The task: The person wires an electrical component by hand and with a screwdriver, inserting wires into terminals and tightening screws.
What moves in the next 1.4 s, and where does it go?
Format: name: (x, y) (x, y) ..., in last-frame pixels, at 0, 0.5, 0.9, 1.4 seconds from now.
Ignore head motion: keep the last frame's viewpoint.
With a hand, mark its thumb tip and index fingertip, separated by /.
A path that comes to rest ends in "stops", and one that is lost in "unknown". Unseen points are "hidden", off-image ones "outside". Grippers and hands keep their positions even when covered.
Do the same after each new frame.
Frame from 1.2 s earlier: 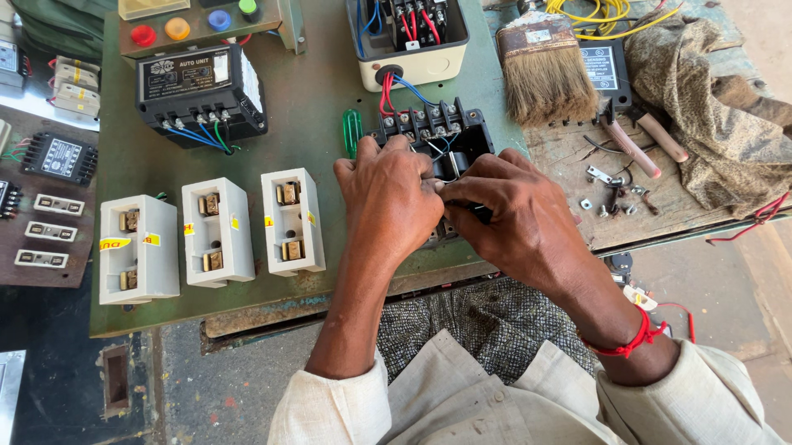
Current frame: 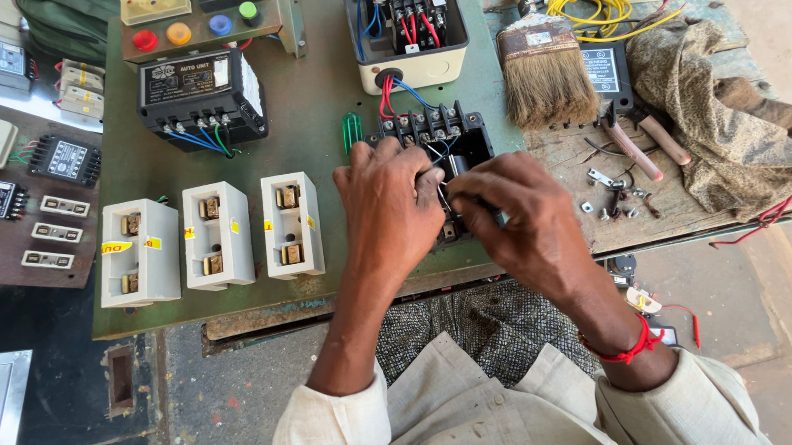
left hand: (437, 178)/(429, 179) (550, 211)/(563, 170) (562, 207)/(563, 160) (571, 216)/(574, 162)
right hand: (460, 203)/(454, 182) (567, 188)/(563, 171) (567, 197)/(562, 174) (574, 184)/(571, 159)

